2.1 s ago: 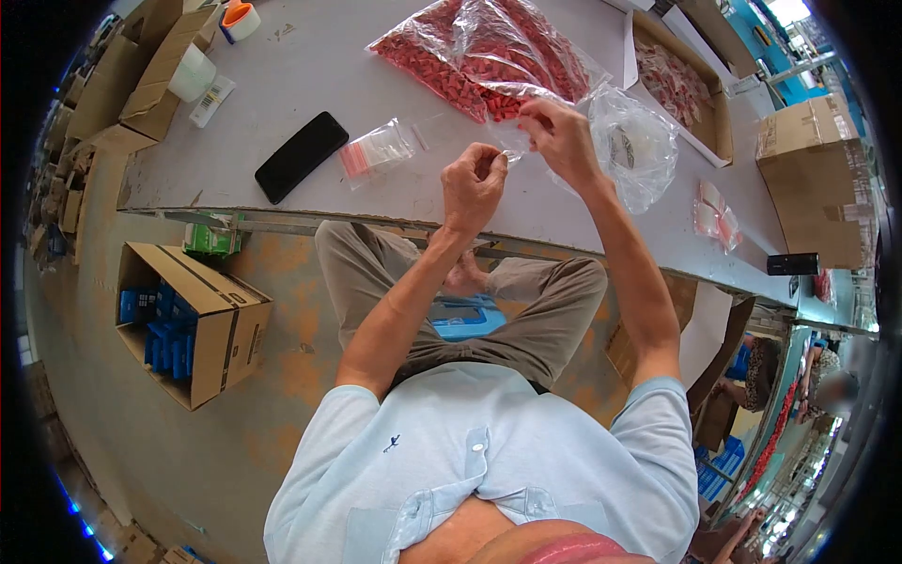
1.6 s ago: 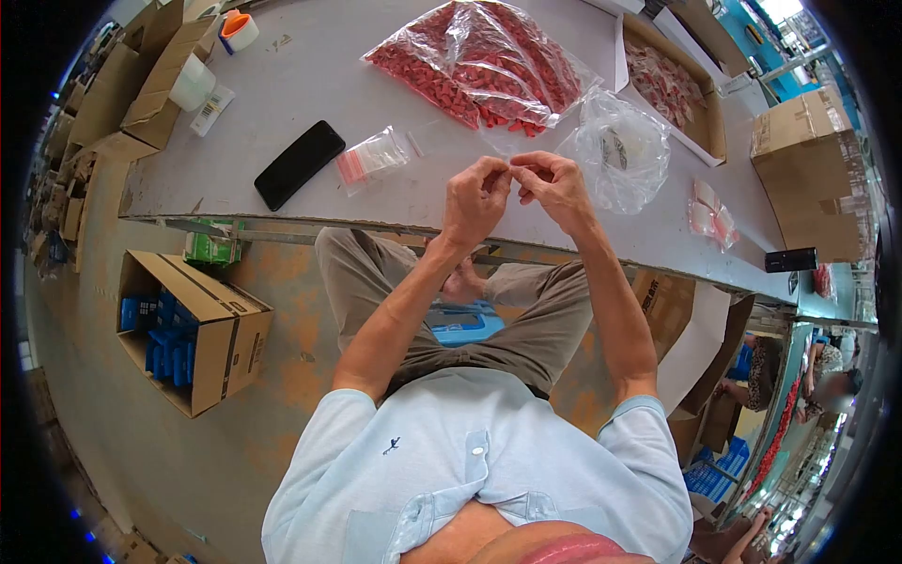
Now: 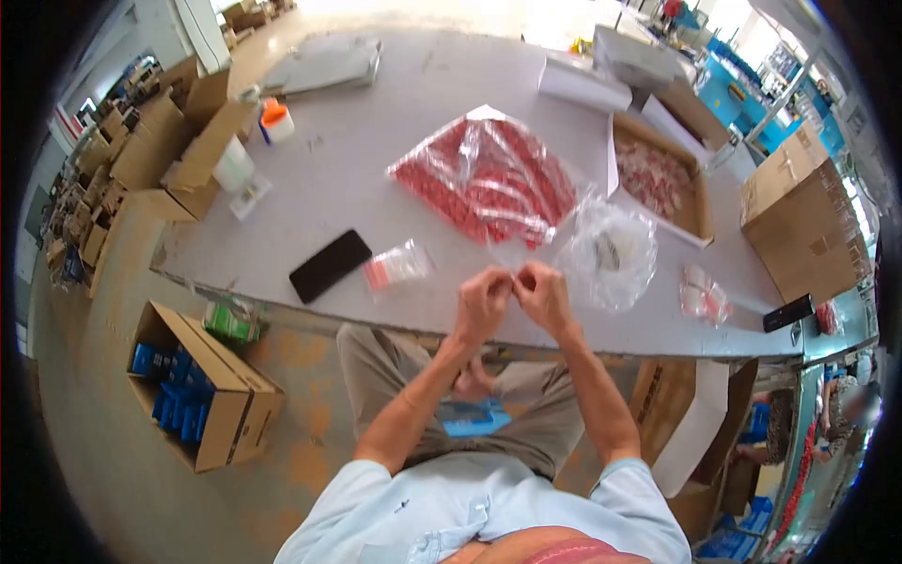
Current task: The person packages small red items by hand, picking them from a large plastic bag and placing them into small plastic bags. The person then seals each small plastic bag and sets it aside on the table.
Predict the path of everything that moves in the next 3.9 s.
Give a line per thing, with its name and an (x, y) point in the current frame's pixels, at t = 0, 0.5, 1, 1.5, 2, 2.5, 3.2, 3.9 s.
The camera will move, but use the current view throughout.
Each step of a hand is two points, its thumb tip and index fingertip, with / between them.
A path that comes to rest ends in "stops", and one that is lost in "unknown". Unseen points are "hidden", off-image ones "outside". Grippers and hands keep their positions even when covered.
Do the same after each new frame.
small clear zip bag: (513, 279) (518, 287) (524, 294) (527, 302) (524, 303) (529, 298) (523, 301) (523, 308)
left hand: (508, 280)/(508, 278) (505, 281)/(509, 280) (511, 282)/(510, 273) (527, 303)/(522, 294) (525, 302)/(521, 295) (521, 290)/(523, 279) (523, 296)/(523, 293) (518, 297)/(520, 293)
right hand: (514, 278)/(521, 278) (527, 289)/(529, 277) (530, 296)/(528, 294) stops

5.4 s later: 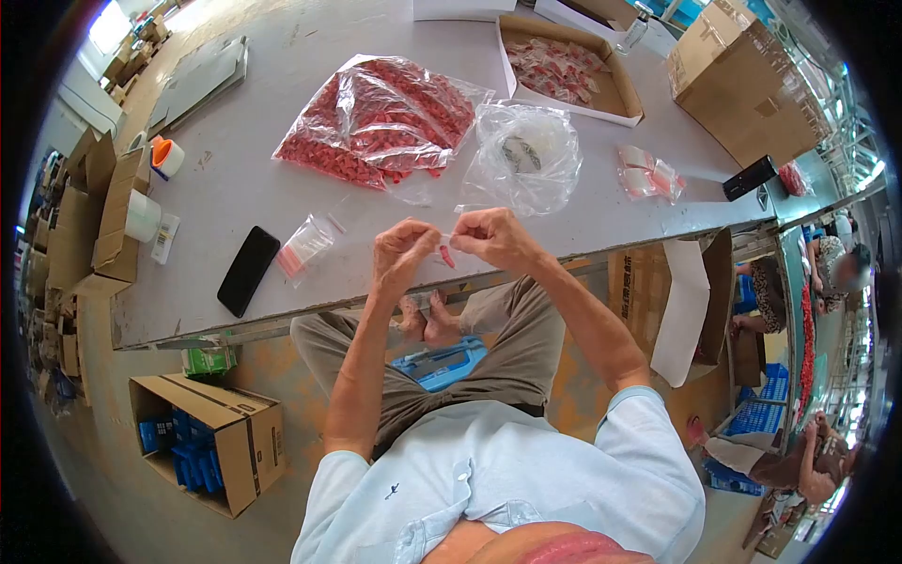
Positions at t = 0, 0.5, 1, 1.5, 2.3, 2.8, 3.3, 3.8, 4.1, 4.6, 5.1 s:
small clear zip bag: (445, 250) (520, 152) hidden hidden hidden hidden hidden hidden hidden hidden hidden
small clear zip bag: (342, 220) (342, 220) (342, 220) (340, 218) (354, 215) (376, 221) (411, 227) (415, 232) (425, 234) (430, 232) (418, 223)
left hand: (434, 235)/(436, 231) (430, 230)/(430, 230) (313, 274)/(305, 266) (321, 271)/(311, 260) (355, 256)/(351, 250) (352, 239)/(349, 234) (409, 237)/(411, 240) (421, 235)/(416, 238) (424, 237)/(418, 238) (424, 237)/(424, 233) (415, 233)/(414, 232)
right hand: (455, 243)/(454, 242) (514, 138)/(509, 140) (350, 224)/(343, 216) (344, 221)/(346, 214) (368, 218)/(362, 211) (386, 231)/(387, 227) (426, 240)/(426, 236) (418, 235)/(423, 231) (431, 231)/(428, 232) (441, 235)/(442, 232) (427, 229)/(426, 230)

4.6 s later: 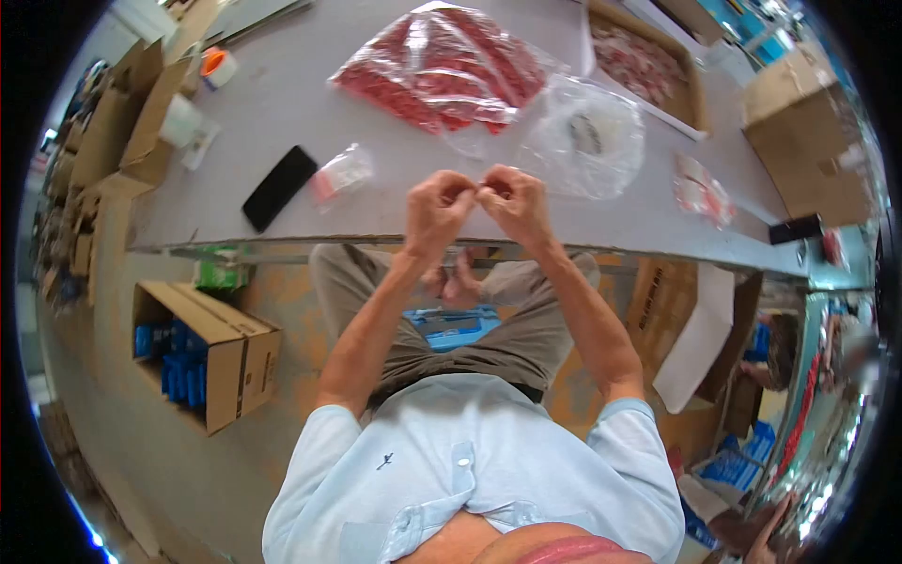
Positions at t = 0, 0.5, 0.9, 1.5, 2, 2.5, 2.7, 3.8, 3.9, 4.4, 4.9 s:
small clear zip bag: (478, 185) (467, 173) (471, 185) (476, 173) (477, 188) (487, 185) (484, 189) (485, 188) (485, 189) (497, 184) (502, 183)
left hand: (470, 189)/(471, 185) (462, 182)/(461, 182) (467, 187)/(467, 186) (469, 178)/(468, 178) (471, 190)/(470, 185) (480, 187)/(478, 185) (481, 195)/(481, 192) (482, 203)/(477, 190) (485, 205)/(477, 192) (490, 202)/(487, 197) (483, 191)/(480, 192)
right hand: (489, 190)/(490, 188) (476, 181)/(474, 182) (478, 179)/(472, 182) (479, 175)/(475, 179) (480, 190)/(481, 186) (491, 184)/(491, 184) (491, 189)/(488, 193) (495, 192)/(496, 196) (495, 191)/(495, 195) (496, 194)/(496, 200) (496, 201)/(499, 203)

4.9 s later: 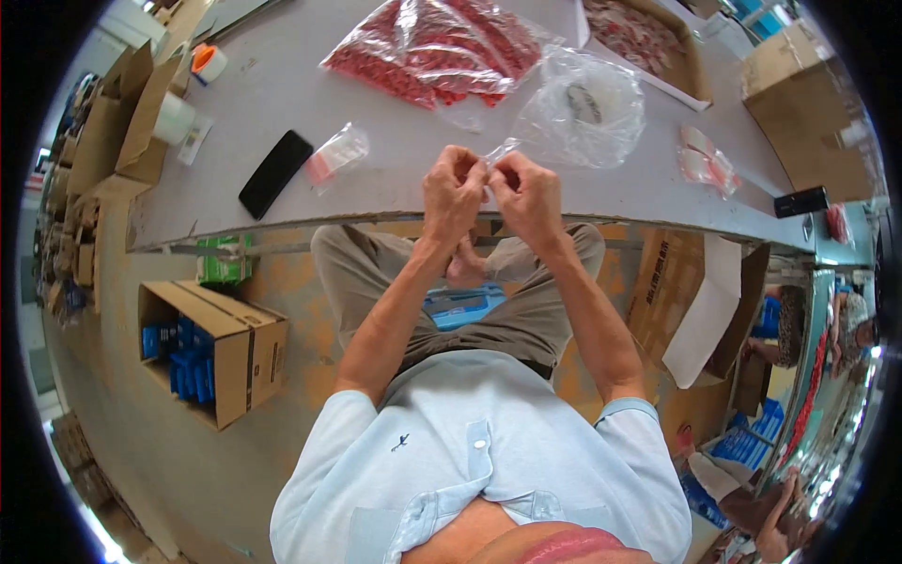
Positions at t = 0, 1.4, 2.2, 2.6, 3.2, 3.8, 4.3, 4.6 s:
small metal part: hidden hidden hidden (576, 93) (518, 128) (495, 147) hidden hidden
left hand: (482, 162)/(479, 163) (487, 149)/(485, 148) (486, 150)/(484, 148) (486, 151)/(483, 148) (479, 142)/(477, 144) (486, 147)/(484, 146) (489, 150)/(489, 149) (479, 148)/(480, 149)
right hand: (494, 170)/(498, 173) (571, 96)/(570, 91) (570, 106)/(568, 99) (579, 97)/(578, 94) (515, 135)/(516, 131) (497, 155)/(496, 144) (502, 157)/(500, 145) (500, 142)/(498, 132)

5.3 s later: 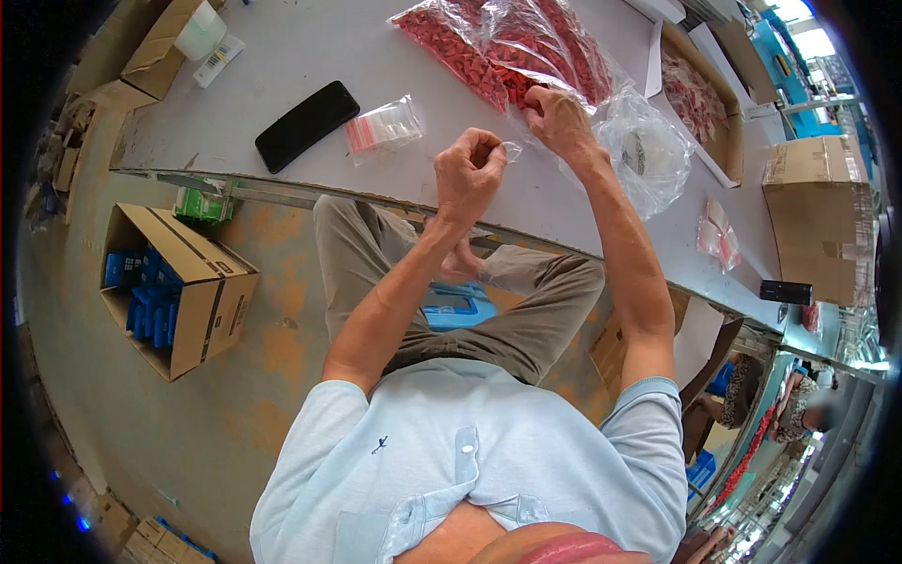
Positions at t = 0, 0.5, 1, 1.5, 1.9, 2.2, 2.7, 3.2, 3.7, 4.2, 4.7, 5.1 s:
small clear zip bag: (512, 151) (517, 157) (510, 156) (509, 154) (517, 159) (519, 163) (527, 180) stops
small red plastic piece: hidden hidden hidden (534, 136) (517, 156) hidden hidden hidden hidden hidden hidden hidden
left hand: (500, 147)/(499, 147) (506, 153)/(504, 150) (504, 154)/(503, 150) (501, 150)/(499, 147) (509, 159)/(510, 154) (515, 162)/(516, 160) (513, 162)/(508, 171) (524, 174)/(525, 168) stops
right hand: (532, 108)/(530, 101) (530, 165)/(531, 145) (529, 146)/(531, 132) (540, 143)/(538, 137) (518, 163)/(520, 152) (517, 162)/(525, 162) (529, 176)/(529, 166) (543, 172)/(539, 170) (536, 175)/(532, 173) (543, 177)/(542, 174) (544, 175)/(539, 169) (537, 178)/(531, 172)

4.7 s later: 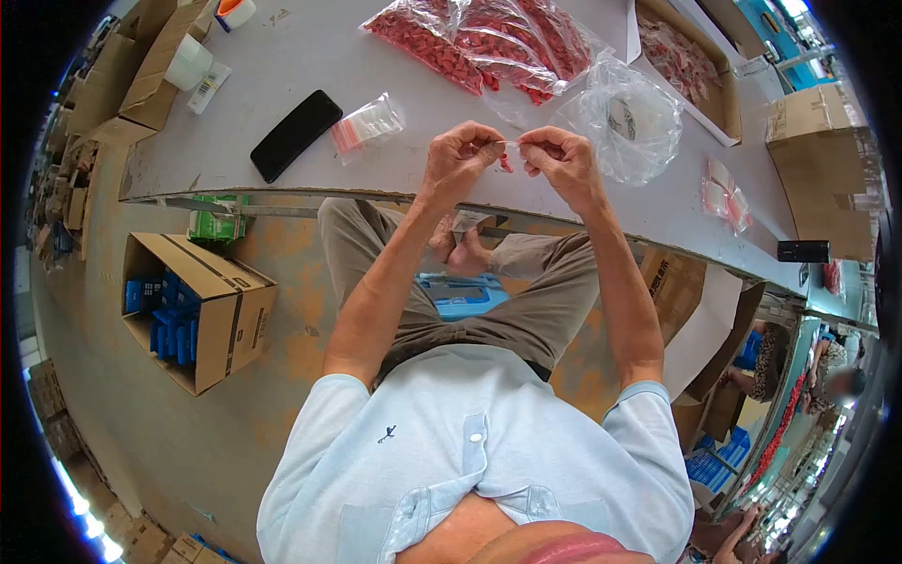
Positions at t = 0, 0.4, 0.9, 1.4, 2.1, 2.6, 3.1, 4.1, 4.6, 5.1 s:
small clear zip bag: (507, 157) (507, 160) (514, 157) (504, 160) (505, 157) (506, 159) (503, 160) (511, 163) (520, 181) (688, 122)
right hand: (524, 148)/(518, 144) (515, 151)/(509, 146) (530, 153)/(526, 152) (516, 157)/(515, 156) (519, 149)/(520, 145) (519, 151)/(518, 147) (520, 153)/(519, 150) (529, 161)/(532, 157) (531, 176)/(530, 175) (695, 105)/(686, 104)

